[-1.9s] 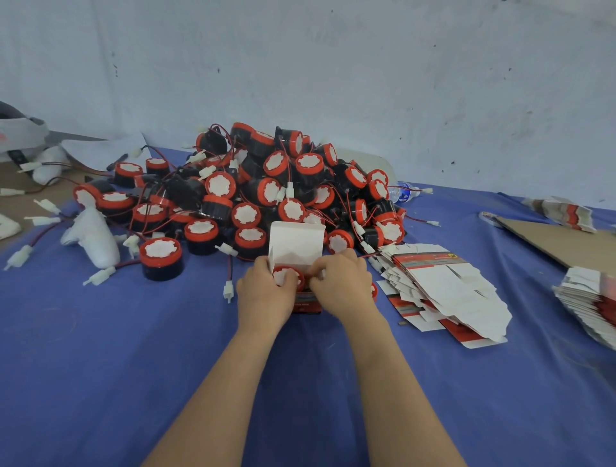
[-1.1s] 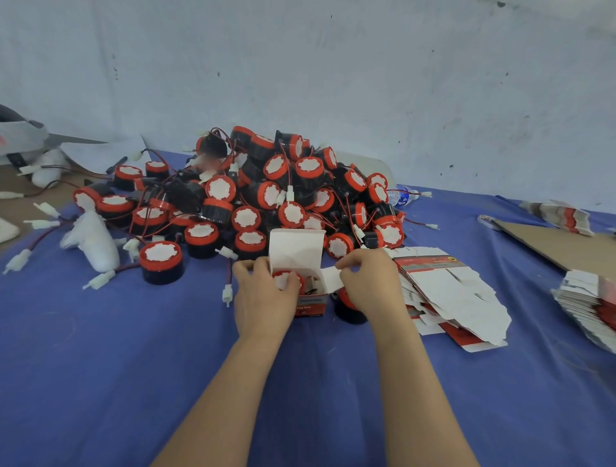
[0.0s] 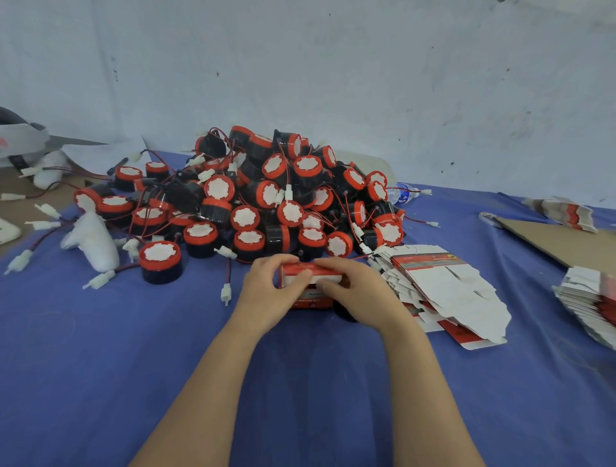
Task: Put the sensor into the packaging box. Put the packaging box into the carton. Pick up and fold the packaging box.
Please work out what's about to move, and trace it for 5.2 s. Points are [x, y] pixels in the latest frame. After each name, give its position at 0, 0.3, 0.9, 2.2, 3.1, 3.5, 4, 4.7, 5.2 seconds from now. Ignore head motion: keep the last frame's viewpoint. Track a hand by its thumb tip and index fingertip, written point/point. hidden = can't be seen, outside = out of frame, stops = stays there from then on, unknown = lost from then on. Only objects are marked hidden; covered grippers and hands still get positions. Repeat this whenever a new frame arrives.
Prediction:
red and white packaging box: [442, 277] [442, 277] [442, 277] [442, 277] [421, 273] [426, 275] [423, 274] [367, 208] [271, 238]
left hand: [305, 268]/[304, 259] [296, 275]/[305, 257] [301, 266]/[279, 242] unknown
right hand: [318, 279]/[312, 256] [318, 271]/[308, 260] [315, 269]/[320, 275] unknown

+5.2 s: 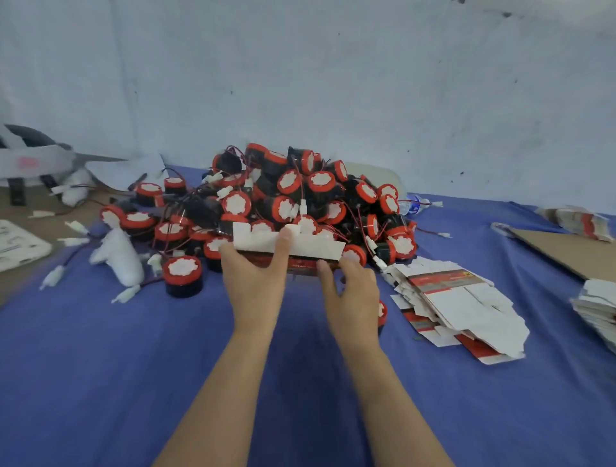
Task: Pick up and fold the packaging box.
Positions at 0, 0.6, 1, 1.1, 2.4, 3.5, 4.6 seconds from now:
red and white packaging box: [287, 252] [328, 268] [326, 272] [324, 271] [298, 261] [317, 275] [309, 268]
left hand: [288, 229]/[253, 233] [302, 259]/[313, 235] [297, 252]/[307, 243] [296, 259]/[306, 241] [276, 264]/[285, 226] [304, 261]/[293, 240] [303, 259]/[285, 232]
right hand: [320, 262]/[326, 280] [354, 245]/[336, 246] [346, 262]/[333, 261] [345, 258]/[330, 256] [329, 255]/[323, 258] [326, 281]/[338, 251] [318, 265]/[319, 248]

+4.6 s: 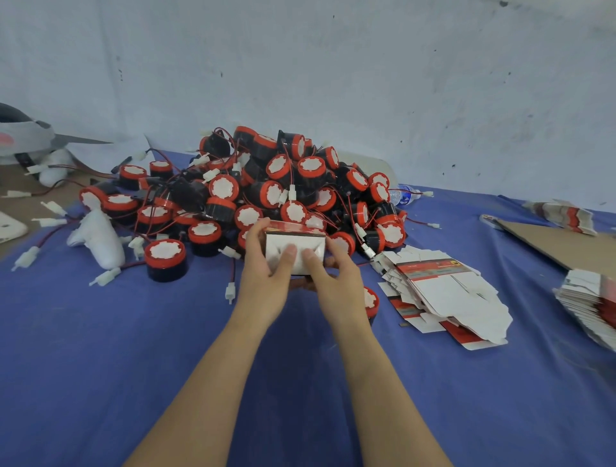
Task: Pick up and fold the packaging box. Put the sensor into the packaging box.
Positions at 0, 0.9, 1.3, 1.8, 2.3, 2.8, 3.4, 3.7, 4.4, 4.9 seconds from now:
red and white packaging box: [295, 251] [290, 239] [297, 241] [300, 252] [282, 269] [291, 275] [295, 284] [295, 286] [288, 275] [294, 281]
round red and black sensor: [367, 304] [367, 304] [367, 304] [367, 304] [353, 312] [372, 253] [356, 271] [341, 271] [299, 259] [300, 263]
left hand: [290, 243]/[272, 215] [264, 239]/[267, 224] [258, 225]/[299, 233] [303, 241]/[279, 223] [255, 243]/[256, 246] [268, 254]/[267, 254] [260, 253]/[265, 249] [255, 244]/[270, 254] [270, 246]/[281, 241] [273, 248]/[285, 247]
right hand: [305, 249]/[306, 232] [304, 238]/[314, 238] [271, 264]/[311, 226] [280, 283]/[271, 280] [345, 303]/[323, 273] [345, 245]/[374, 224] [336, 268]/[345, 257] [332, 280]/[328, 259] [288, 254]/[304, 232] [284, 249]/[302, 250]

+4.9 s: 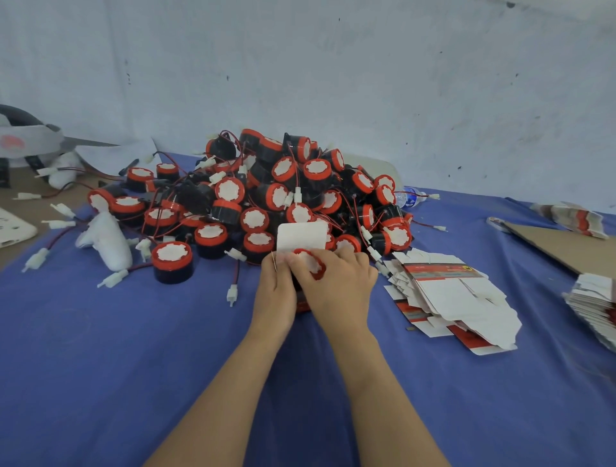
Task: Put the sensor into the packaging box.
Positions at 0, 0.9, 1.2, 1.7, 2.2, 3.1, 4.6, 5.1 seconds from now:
red and white packaging box: [300, 284] [314, 295] [314, 295] [312, 290] [312, 288] [312, 290] [314, 290] [306, 278]
round red and black sensor: [307, 266] [302, 286] [302, 287] [300, 284] [300, 283] [299, 283] [304, 283] [295, 277]
left hand: [279, 251]/[291, 250] [300, 277]/[297, 254] [298, 275]/[293, 246] [295, 272]/[288, 252] [301, 273]/[290, 259] [301, 272]/[289, 258] [309, 274]/[287, 257] [303, 270]/[271, 244]
right hand: [290, 251]/[308, 253] [380, 241]/[386, 238] [351, 229]/[352, 225] [339, 262]/[345, 260] [352, 245]/[353, 225] [331, 261]/[329, 248] [329, 277]/[349, 250] [315, 262]/[329, 236]

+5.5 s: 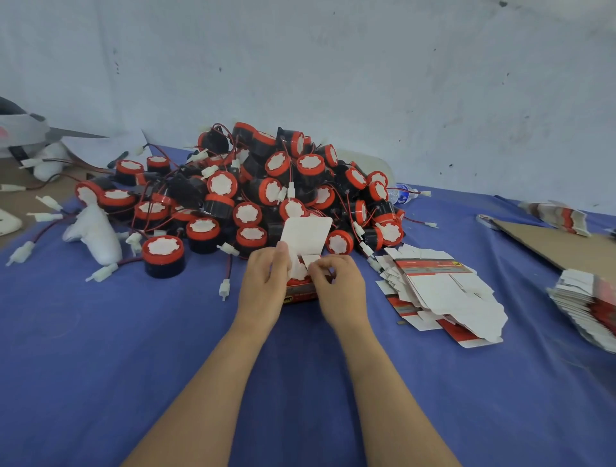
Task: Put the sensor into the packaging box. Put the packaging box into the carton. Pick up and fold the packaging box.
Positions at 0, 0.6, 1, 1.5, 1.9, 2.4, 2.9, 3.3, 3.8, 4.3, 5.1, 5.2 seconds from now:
red and white packaging box: [301, 280] [306, 278] [306, 277] [307, 276] [305, 274] [301, 272] [299, 271] [311, 255] hidden hidden hidden hidden
red and white packaging box: [442, 281] [442, 281] [442, 281] [442, 281] [442, 281] [442, 281] [442, 281] [442, 281] [442, 281] [442, 281] [422, 274] [419, 272]
left hand: [284, 246]/[289, 270] [275, 261]/[296, 264] [299, 269]/[297, 249] [291, 271]/[303, 257] [292, 271]/[305, 251] [291, 263]/[279, 242] [295, 263]/[278, 250] [298, 248]/[286, 223] outside outside [406, 270]/[393, 266] [404, 271]/[394, 266]
right hand: [314, 262]/[309, 264] [311, 282]/[299, 261] [314, 277]/[316, 252] [323, 267]/[317, 255] [324, 262]/[312, 255] [331, 257]/[321, 257] [327, 264]/[329, 271] [328, 253]/[322, 250] unknown

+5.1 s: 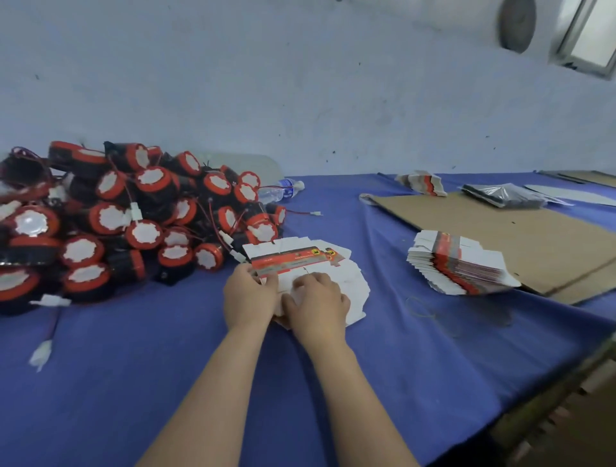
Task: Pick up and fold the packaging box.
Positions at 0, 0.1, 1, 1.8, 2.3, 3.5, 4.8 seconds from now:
red and white packaging box: [293, 269] [289, 268] [97, 267] [104, 271] [103, 271] [62, 289] [169, 285]
left hand: [271, 271]/[261, 268] [270, 272]/[262, 268] [69, 237]/[27, 258] [67, 260]/[9, 248] [77, 260]/[27, 259] [41, 284]/[11, 285] [125, 283]/[119, 251]
right hand: [289, 290]/[295, 278] [286, 290]/[294, 278] [137, 261]/[147, 225] [139, 263]/[155, 241] [126, 272]/[153, 244] [88, 293]/[102, 273] [181, 286]/[179, 257]

